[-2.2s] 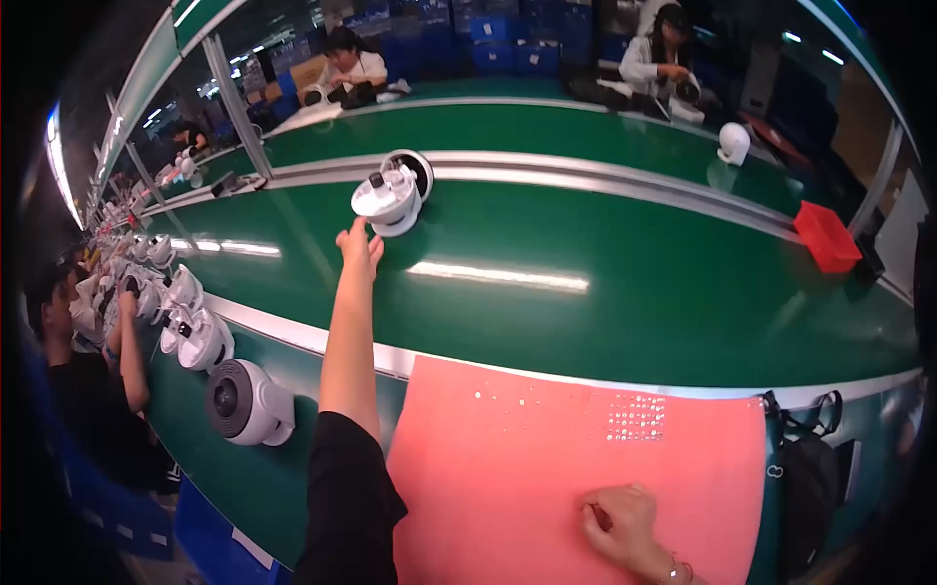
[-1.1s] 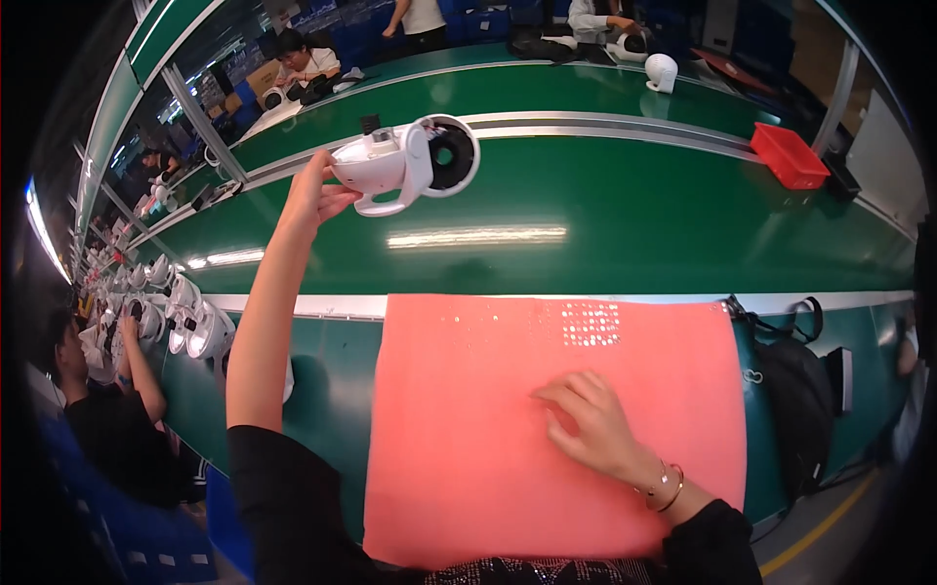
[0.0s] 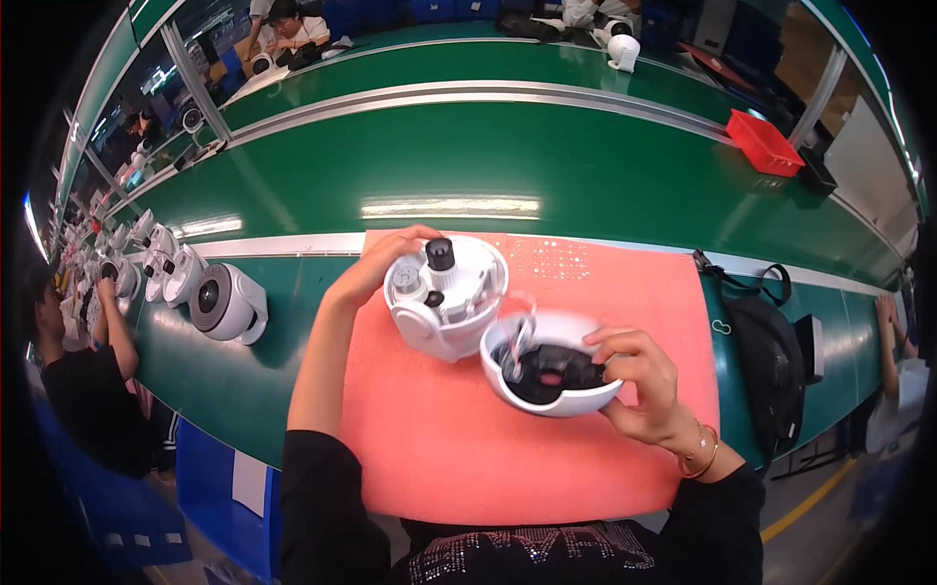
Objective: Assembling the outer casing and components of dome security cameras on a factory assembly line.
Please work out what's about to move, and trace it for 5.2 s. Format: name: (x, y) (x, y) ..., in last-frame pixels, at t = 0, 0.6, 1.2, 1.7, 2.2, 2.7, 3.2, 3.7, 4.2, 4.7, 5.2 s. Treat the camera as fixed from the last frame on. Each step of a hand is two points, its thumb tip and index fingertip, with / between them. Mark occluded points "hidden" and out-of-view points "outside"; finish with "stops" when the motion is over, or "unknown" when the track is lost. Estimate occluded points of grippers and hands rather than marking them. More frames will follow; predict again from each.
white dome camera with black-faced cover: (490, 322) (469, 356) (475, 359) (474, 357) (474, 356) (474, 356) (481, 359) (474, 361) (474, 357) (492, 332) (508, 375)
left hand: (419, 243)/(440, 243) (470, 462)/(445, 403) (473, 466)/(457, 406) (478, 462)/(443, 410) (473, 459)/(443, 420) (473, 453)/(444, 420) (491, 458)/(453, 407) (468, 458)/(434, 413) (486, 453)/(461, 411) (418, 372)/(366, 324) (425, 365)/(444, 318)
right hand: (589, 395)/(602, 377) (540, 441)/(544, 398) (543, 447)/(546, 393) (543, 436)/(543, 380) (540, 436)/(539, 367) (540, 429)/(543, 374) (546, 376)/(522, 350) (527, 447)/(528, 387) (525, 432)/(528, 398) (573, 321)/(534, 331) (575, 379)/(556, 316)

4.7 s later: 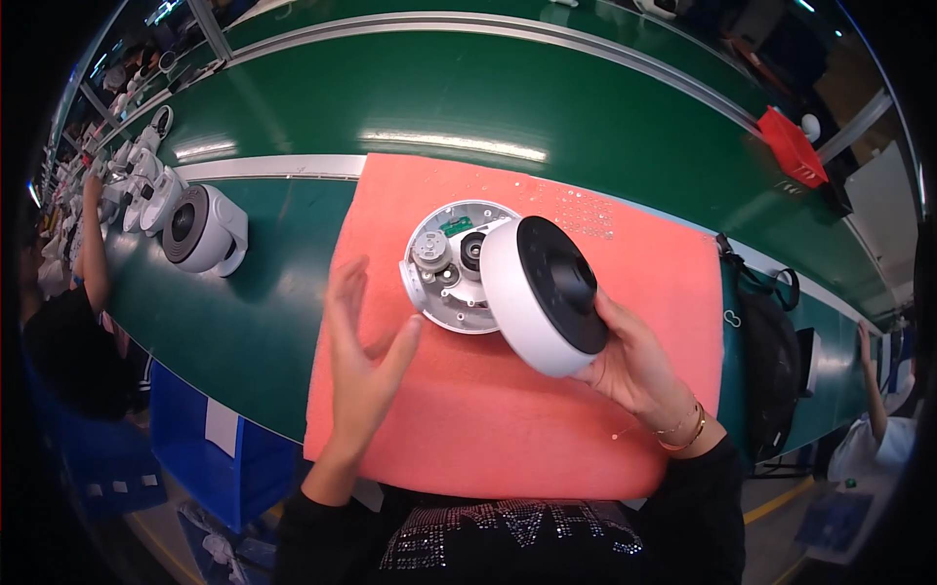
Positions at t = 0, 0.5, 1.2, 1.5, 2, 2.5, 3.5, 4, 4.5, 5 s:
white dome camera with black-faced cover: (508, 285) (521, 355) (514, 391) (500, 386) (495, 383) (499, 375) (497, 384) (477, 395) (445, 248) (522, 177)
left hand: (417, 323)/(360, 260) (425, 315)/(451, 261) (436, 435)/(447, 382) (481, 471)/(493, 415) (488, 448)/(464, 373) (456, 402)/(418, 381) (471, 389)/(435, 372) (494, 409)/(449, 284) (327, 207)/(397, 175) (386, 160)/(440, 155)
right hand: (603, 287)/(556, 290) (611, 358)/(593, 279) (600, 436)/(576, 347) (567, 397)/(549, 319) (555, 400)/(561, 340) (545, 319)/(580, 346) (528, 341)/(517, 310) (494, 387)/(537, 268) (441, 303)/(516, 155) (471, 245)/(547, 141)

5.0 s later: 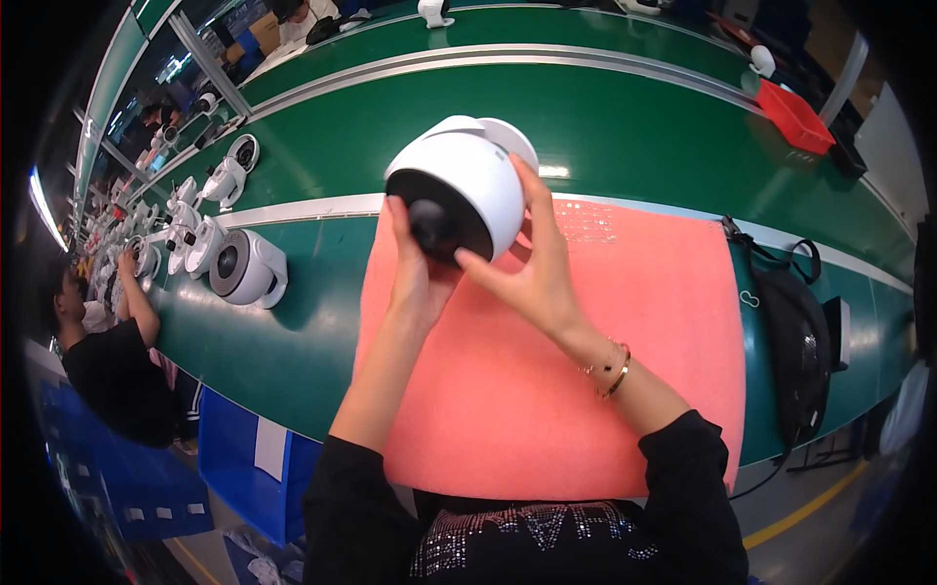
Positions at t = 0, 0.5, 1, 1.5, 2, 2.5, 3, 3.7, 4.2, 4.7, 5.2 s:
white dome camera with black-faced cover: (460, 190) (590, 135) (615, 113) stops
right hand: (464, 259)/(516, 159) (597, 131)/(600, 153) (538, 226)/(542, 219) (592, 223)/(539, 215) (590, 281)/(554, 262) (556, 281)/(557, 266) (561, 285)/(542, 275) (568, 289)/(552, 275) (551, 292)/(539, 282) (546, 293)/(527, 288) (522, 267)/(488, 270)

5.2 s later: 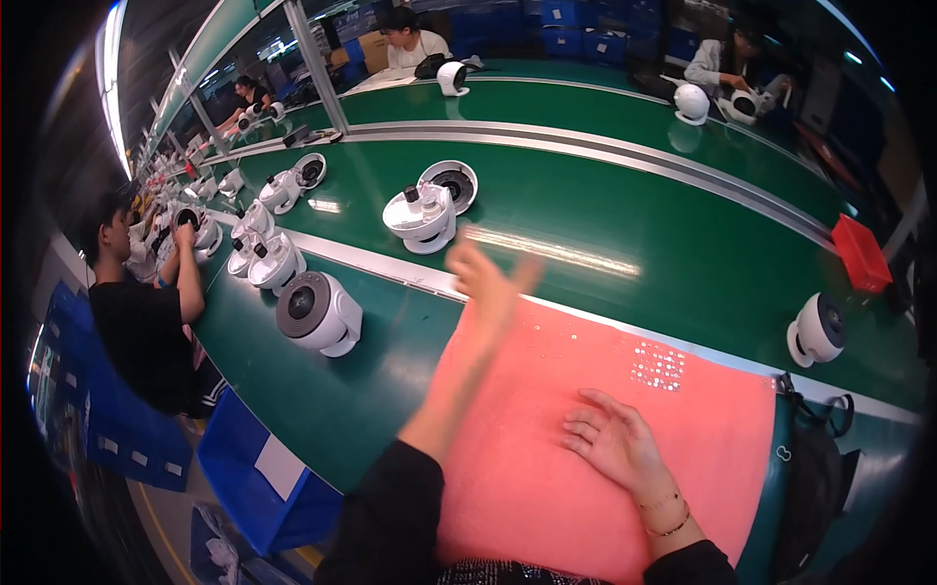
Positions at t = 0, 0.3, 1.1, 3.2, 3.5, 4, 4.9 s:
white dome camera with black-faced cover: (427, 209) (430, 213) (573, 336) (570, 448) (579, 450) (592, 446) (598, 438)
left hand: (542, 259)/(465, 235) (418, 220)/(404, 232) (450, 269)/(473, 287) (518, 480)/(511, 456) (525, 519)/(521, 485) (532, 525)/(532, 485) (549, 529)/(517, 486)
right hand: (616, 399)/(583, 394) (600, 408)/(575, 400) (621, 415)/(606, 388) (597, 493)/(595, 397) (607, 520)/(620, 472) (607, 533)/(620, 483) (610, 515)/(625, 460)

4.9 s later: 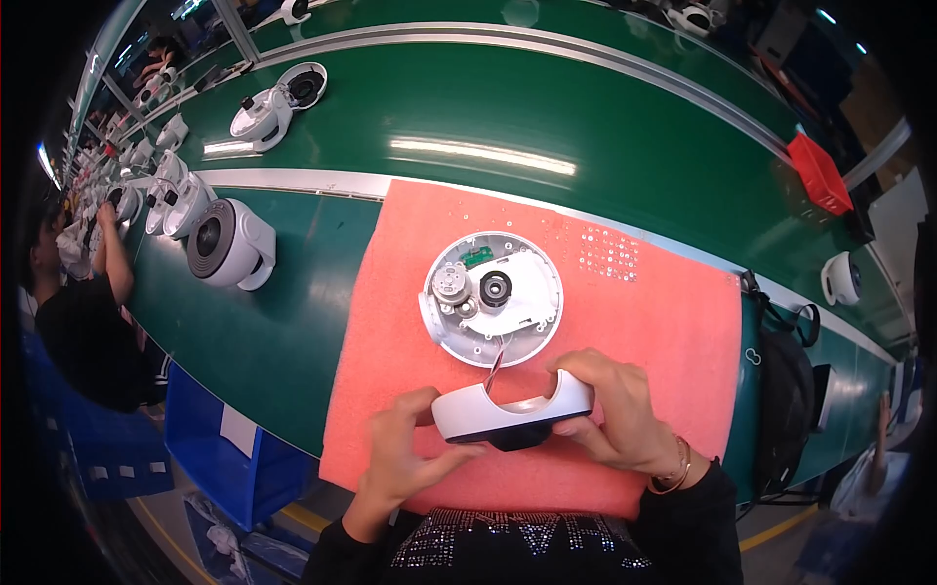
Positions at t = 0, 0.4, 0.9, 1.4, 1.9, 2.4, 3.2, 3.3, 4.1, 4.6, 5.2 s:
white dome camera with black-faced cover: (501, 339) (490, 339) (528, 309) (539, 336) (534, 423) (524, 414) (526, 410) (528, 406) (528, 356) (521, 162) (672, 172)
white dome camera with black-faced cover: (275, 108) (275, 108) (275, 108) (275, 108) (275, 108) (275, 108) (275, 108) (275, 108) (275, 108) (275, 108) (448, 99)
left hand: (482, 447)/(437, 398) (475, 427)/(422, 377) (423, 366)/(392, 328) (449, 341)/(452, 279) (468, 375)/(469, 333) (493, 455)/(474, 400) (476, 433)/(425, 414) (482, 426)/(428, 407) (476, 383)/(442, 236) (394, 151)/(447, 127) (401, 113)/(377, 128)
right hand: (541, 435)/(551, 365) (543, 437)/(541, 342) (601, 325)/(575, 290) (627, 341)/(589, 296) (593, 453)/(587, 365) (575, 447)/(589, 388) (572, 369)/(614, 383) (577, 369)/(614, 379) (513, 364)/(550, 246) (486, 250)/(579, 133) (650, 171)/(656, 194)

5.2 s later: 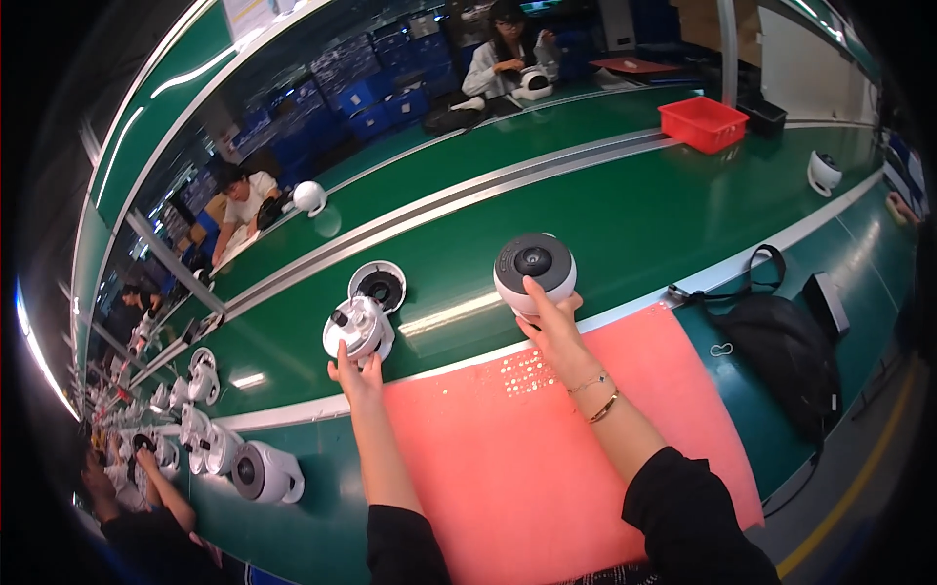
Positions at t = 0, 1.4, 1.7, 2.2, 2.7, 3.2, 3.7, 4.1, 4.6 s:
white dome camera with black-faced cover: (363, 316) (451, 426) (507, 503) (482, 506) (502, 501) (497, 502) (496, 501) (495, 504) (508, 501)
left hand: (340, 340)/(333, 354) (401, 357)/(421, 346) (552, 457)/(554, 462) (487, 558)/(488, 522) (499, 559)/(501, 529) (502, 543)/(477, 520) (492, 537)/(451, 537) (496, 536)/(449, 536) (491, 531)/(454, 530)
right hand: (523, 284)/(555, 288) (582, 442)/(586, 418) (563, 490)/(547, 446) (569, 507)/(544, 463) (548, 483)/(539, 454) (538, 477)/(557, 458) (522, 461)/(564, 451) (533, 482)/(546, 453) (524, 508)/(495, 461)

